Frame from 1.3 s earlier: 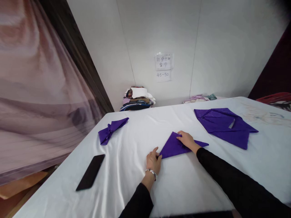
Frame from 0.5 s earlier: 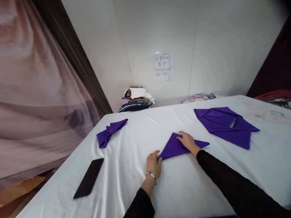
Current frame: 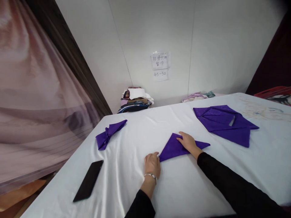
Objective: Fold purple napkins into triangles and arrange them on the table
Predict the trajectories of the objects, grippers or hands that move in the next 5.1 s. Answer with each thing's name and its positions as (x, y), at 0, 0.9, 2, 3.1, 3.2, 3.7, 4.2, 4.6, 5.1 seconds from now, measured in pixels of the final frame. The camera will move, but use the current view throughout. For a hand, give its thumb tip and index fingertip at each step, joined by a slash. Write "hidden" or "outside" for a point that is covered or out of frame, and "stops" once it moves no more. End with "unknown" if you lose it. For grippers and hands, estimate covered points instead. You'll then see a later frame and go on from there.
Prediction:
left hand: (156, 158)/(159, 154) (179, 145)/(174, 138) (179, 145)/(175, 138) (154, 161)/(154, 158) (157, 164)/(156, 160) (157, 163)/(159, 162) (153, 161)/(157, 161) (153, 160)/(158, 155) (177, 152)/(170, 144)
right hand: (178, 138)/(179, 133) (186, 136)/(186, 132) (191, 133)/(189, 128) (177, 144)/(176, 136) stops

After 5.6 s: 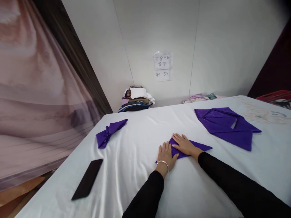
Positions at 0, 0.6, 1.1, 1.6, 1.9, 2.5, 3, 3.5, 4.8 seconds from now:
left hand: (178, 154)/(171, 144) (186, 150)/(176, 138) (185, 149)/(176, 140) (181, 150)/(177, 141) (182, 150)/(176, 141) (154, 153)/(152, 146) (159, 163)/(159, 161) stops
right hand: (172, 146)/(171, 137) (174, 143)/(171, 136) (190, 139)/(188, 132) (176, 149)/(173, 139) (180, 147)/(177, 138) (186, 148)/(182, 138) (182, 141)/(181, 133) (179, 137)/(176, 130) (177, 136)/(173, 132)

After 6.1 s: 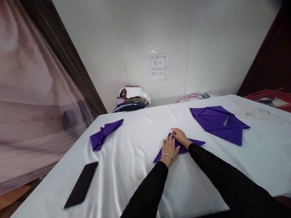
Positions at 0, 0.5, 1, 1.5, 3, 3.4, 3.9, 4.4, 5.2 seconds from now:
purple triangular napkin: (177, 147) (176, 146) (176, 144) (175, 145) (182, 160) (186, 164) (182, 163) stops
right hand: (173, 134)/(170, 130) (171, 140)/(168, 134) (190, 133)/(188, 130) (174, 145)/(170, 138) (185, 179)/(176, 174) (191, 163)/(187, 163) (187, 153)/(185, 145) (189, 152)/(186, 142) (187, 146)/(186, 146)

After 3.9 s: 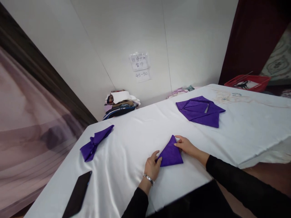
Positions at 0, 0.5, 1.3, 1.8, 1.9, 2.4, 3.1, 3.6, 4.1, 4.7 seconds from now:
purple triangular napkin: (170, 154) (170, 154) (170, 155) (169, 154) (171, 152) (171, 154) (170, 149) (170, 147) (171, 149) (168, 150)
left hand: (160, 157)/(160, 151) (158, 157)/(157, 152) (156, 161)/(157, 160) (156, 151)/(156, 149) (166, 154)/(164, 147) (172, 159)/(168, 149) (176, 153)/(171, 142) (175, 152)/(171, 141) (173, 153)/(166, 143) (155, 150)/(152, 147)
right hand: (174, 145)/(173, 137) (176, 143)/(173, 135) (175, 138)/(174, 138) (178, 138)/(177, 140) (177, 139)/(177, 140) (178, 139)/(178, 142) (169, 139)/(166, 135) (162, 145)/(160, 138) (167, 139)/(166, 133) (167, 140)/(165, 134)

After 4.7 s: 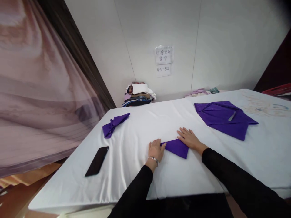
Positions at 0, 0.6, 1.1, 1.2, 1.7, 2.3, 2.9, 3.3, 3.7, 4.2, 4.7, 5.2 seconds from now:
purple triangular napkin: (177, 147) (179, 146) (172, 136) (172, 140) (174, 140) (178, 140) (172, 139) (170, 141) (173, 140) (170, 141) stops
left hand: (165, 144)/(161, 140) (171, 147)/(169, 145) (160, 138)/(164, 138) (159, 145)/(163, 143) (170, 140)/(170, 134) (171, 145)/(172, 136) (171, 141)/(169, 134) (160, 143)/(158, 137) (178, 142)/(174, 134) (161, 149)/(159, 141) (157, 149)/(158, 147) (155, 149)/(159, 145)
right hand: (178, 138)/(177, 132) (187, 141)/(181, 136) (184, 136)/(181, 138) (186, 143)/(181, 144) (188, 146)/(181, 144) (162, 140)/(163, 133) (173, 145)/(177, 135) (176, 147)/(180, 137) unknown

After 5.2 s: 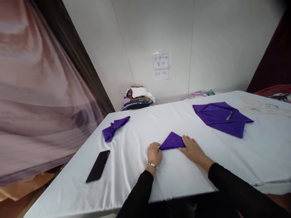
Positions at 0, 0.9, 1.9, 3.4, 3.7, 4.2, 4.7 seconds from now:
right hand: (179, 148)/(182, 137) (186, 152)/(187, 139) (184, 150)/(183, 138) (184, 150)/(183, 138) (185, 151)/(184, 139) (185, 150)/(184, 139) (181, 145)/(178, 132)

